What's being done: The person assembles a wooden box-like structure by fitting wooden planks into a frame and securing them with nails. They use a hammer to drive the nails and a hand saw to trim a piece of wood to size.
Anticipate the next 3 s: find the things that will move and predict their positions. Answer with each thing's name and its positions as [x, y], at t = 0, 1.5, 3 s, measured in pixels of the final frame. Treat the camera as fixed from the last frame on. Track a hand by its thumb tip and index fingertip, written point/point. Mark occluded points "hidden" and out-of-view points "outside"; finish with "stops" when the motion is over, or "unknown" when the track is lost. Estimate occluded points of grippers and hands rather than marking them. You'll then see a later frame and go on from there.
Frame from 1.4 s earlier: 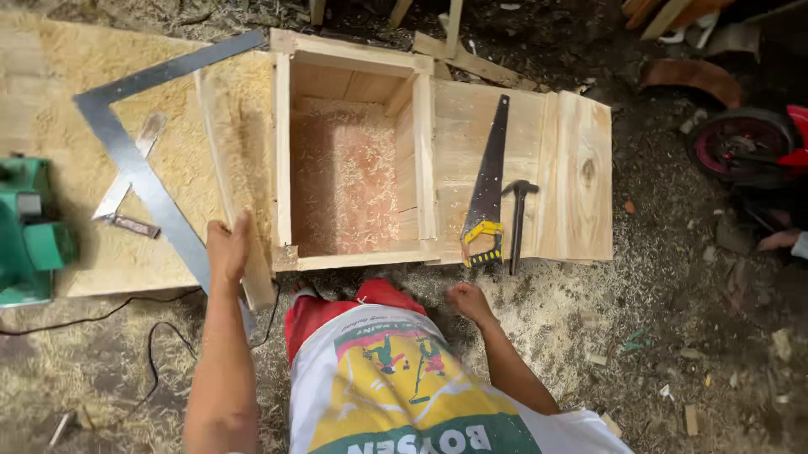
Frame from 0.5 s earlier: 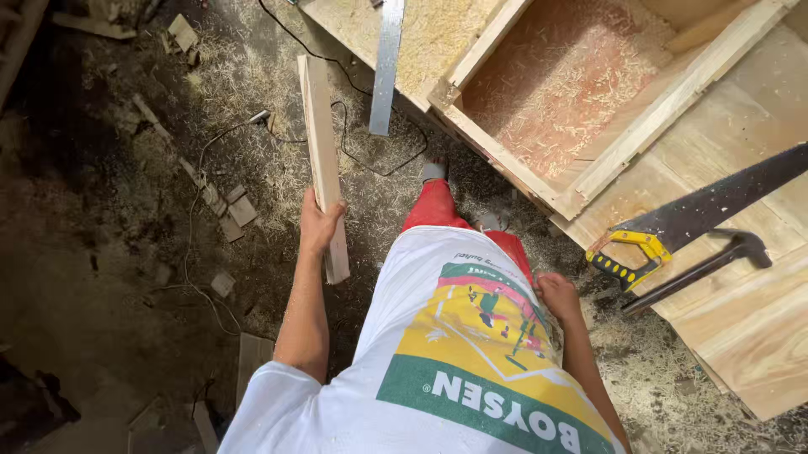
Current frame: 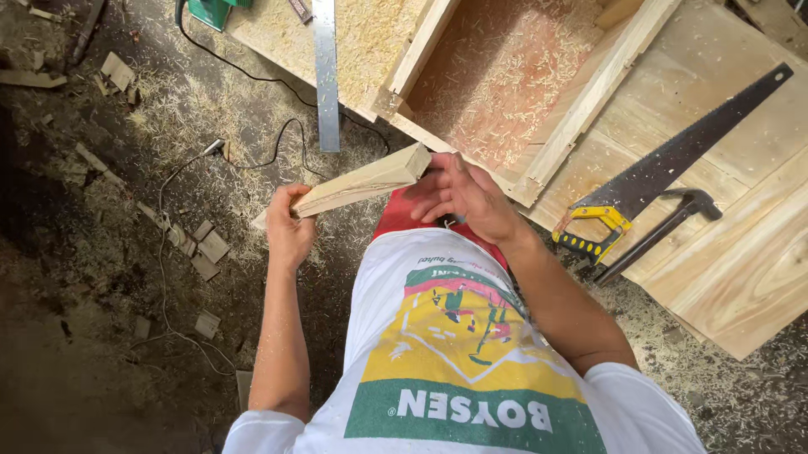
long wooden plank: [347, 188] [403, 60] [427, 109]
left hand: [315, 204]/[307, 190] outside/[356, 17] [412, 91]/[387, 84]
right hand: [455, 163]/[420, 166] [505, 147]/[504, 151] [453, 141]/[460, 120]

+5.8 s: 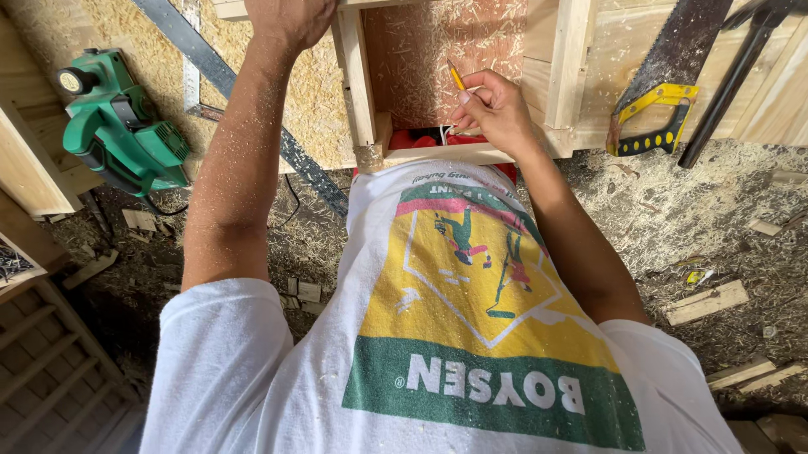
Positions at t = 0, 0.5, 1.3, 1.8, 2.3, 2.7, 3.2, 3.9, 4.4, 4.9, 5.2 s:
long wooden plank: outside outside outside outside outside outside outside [450, 32] [456, 60] [495, 75] [495, 75]
yellow pencil: [457, 78] [531, 1] [400, 50] [419, 30] [441, 6] outside [479, 6] [500, 34] [607, 56] [611, 81] [661, 146]
small try square with dark handle: [192, 76] [192, 76] [192, 76] [192, 76] [192, 76] [192, 76] [192, 76] [197, 76] [133, 123] [463, 68] [492, 59]
right hand: [463, 96]/[461, 89] [528, 4]/outside [392, 54]/[390, 33] [362, 9]/outside [360, 9]/[362, 1] [455, 4]/[456, 3] [402, 33]/outside [478, 78]/[513, 30] [575, 45]/[583, 40] [606, 98]/[609, 70] [652, 160]/[666, 135]

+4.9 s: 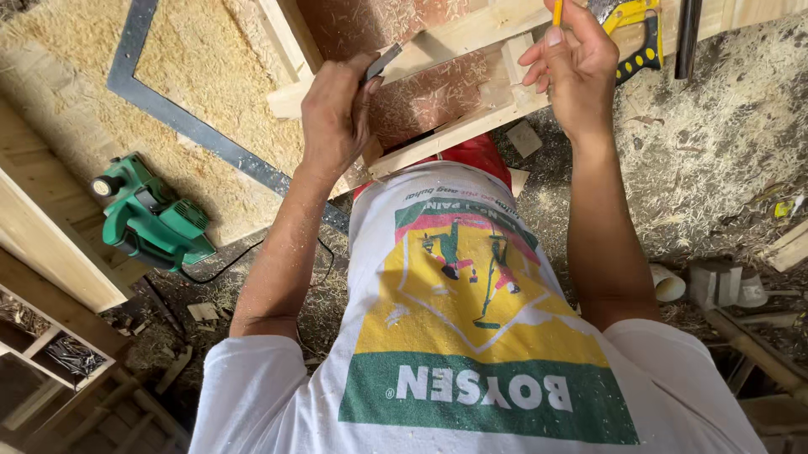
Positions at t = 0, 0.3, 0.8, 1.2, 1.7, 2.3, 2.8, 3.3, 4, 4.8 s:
long wooden plank: [436, 48] [436, 48] [406, 72] [411, 64] [406, 64] [399, 59] [399, 59] [417, 57] [492, 114] [506, 98]
yellow pencil: [558, 13] [642, 56] [496, 75] [497, 88] [499, 112] [503, 172] hidden hidden hidden hidden
small try square with dark handle: [401, 53] [434, 40] [447, 97] [449, 89] [449, 85] [176, 172] stops
hand saw with yellow handle: [627, 19] [627, 19] [627, 19] [627, 19] [627, 19] [627, 19] [627, 19] [627, 19] outside [640, 206]
left hand: [359, 75]/[356, 45] outside/[374, 3] [397, 58]/[390, 58] [405, 49]/[399, 39] [416, 46]/[407, 43] [198, 182]/[205, 177] [302, 192]/[311, 214] [350, 108]/[306, 78] [489, 133]/[476, 92] [546, 70]/[497, 101]
right hand: [560, 30]/[552, 4] [637, 73]/[643, 44] [501, 81]/[491, 65] [475, 55]/[474, 51] [494, 108]/[489, 119] [504, 188]/[469, 163] outside/[783, 271] outside outside [654, 279]/[644, 243]

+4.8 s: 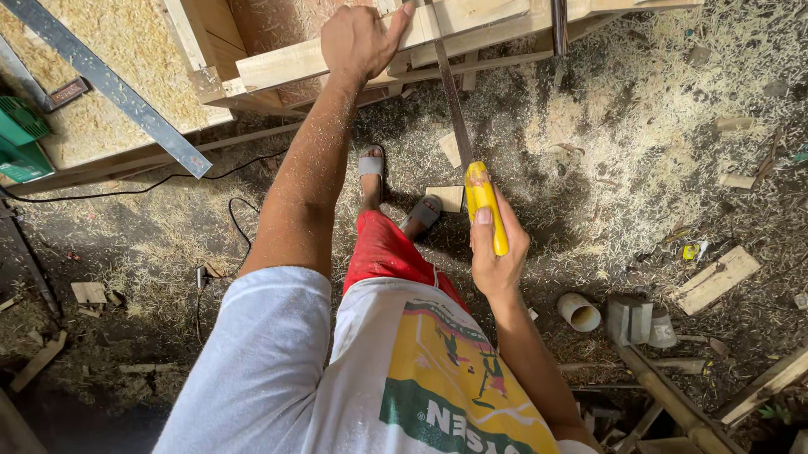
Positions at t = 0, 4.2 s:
hand saw with yellow handle: [454, 107] [445, 163]
right hand: [485, 211]/[485, 180] [466, 253]/[470, 227]

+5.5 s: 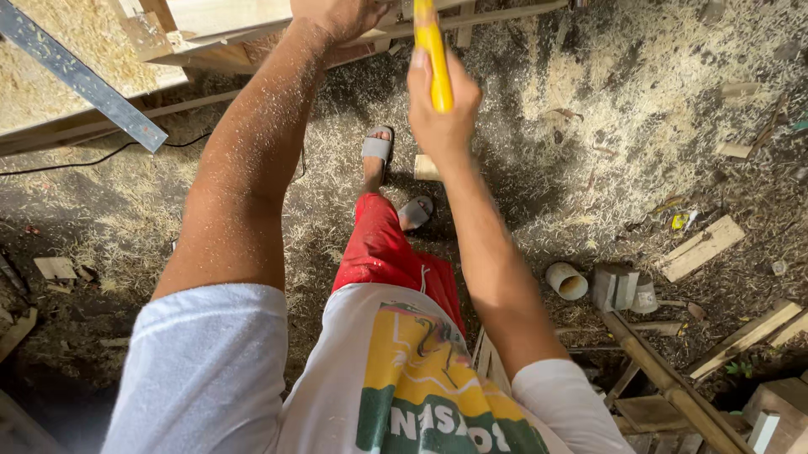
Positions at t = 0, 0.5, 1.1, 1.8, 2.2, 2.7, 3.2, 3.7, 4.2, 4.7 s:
long wooden plank: [284, 10] [280, 19] outside outside outside outside outside outside [305, 4] outside
hand saw with yellow handle: [425, 19] [434, 31] outside [410, 122] outside outside outside [406, 9] outside outside
short wooden block: hidden hidden hidden hidden hidden hidden hidden outside outside [467, 137]
left hand: [385, 16]/[370, 21] [389, 10]/[373, 15] [378, 2]/outside [369, 6]/outside [388, 0]/outside unknown
right hand: [425, 81]/[422, 76] [431, 90]/[431, 76] [407, 19]/[404, 39] [444, 262]/[459, 230] [423, 77]/[422, 77] [422, 73]/[422, 74] [423, 74]/[421, 78] [422, 85]/[420, 81] outside [470, 114]/[470, 128]

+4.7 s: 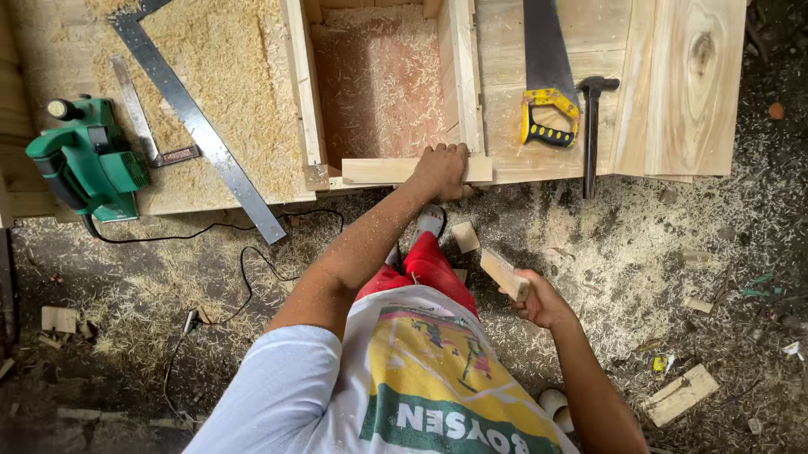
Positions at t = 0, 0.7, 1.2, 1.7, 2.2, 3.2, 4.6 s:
long wooden plank: [417, 170] [388, 82] [383, 68] [386, 78] [388, 77] [388, 94] [384, 91]
black claw hammer: [591, 130] [591, 130] [588, 142] [601, 134] [598, 40] [524, 65] [509, 117]
left hand: [462, 194]/[452, 156] [387, 89]/[396, 69] [380, 76]/[385, 67] [390, 88]/[393, 74] [332, 79]/[339, 89] [439, 74]/[445, 81] [438, 76]/[444, 77]
right hand: [512, 260]/[506, 267] [554, 139]/[562, 136] [562, 154]/[583, 151] [587, 143]/[602, 144] [570, 43]/[570, 50] [496, 56]/[504, 62] [484, 111]/[472, 97]

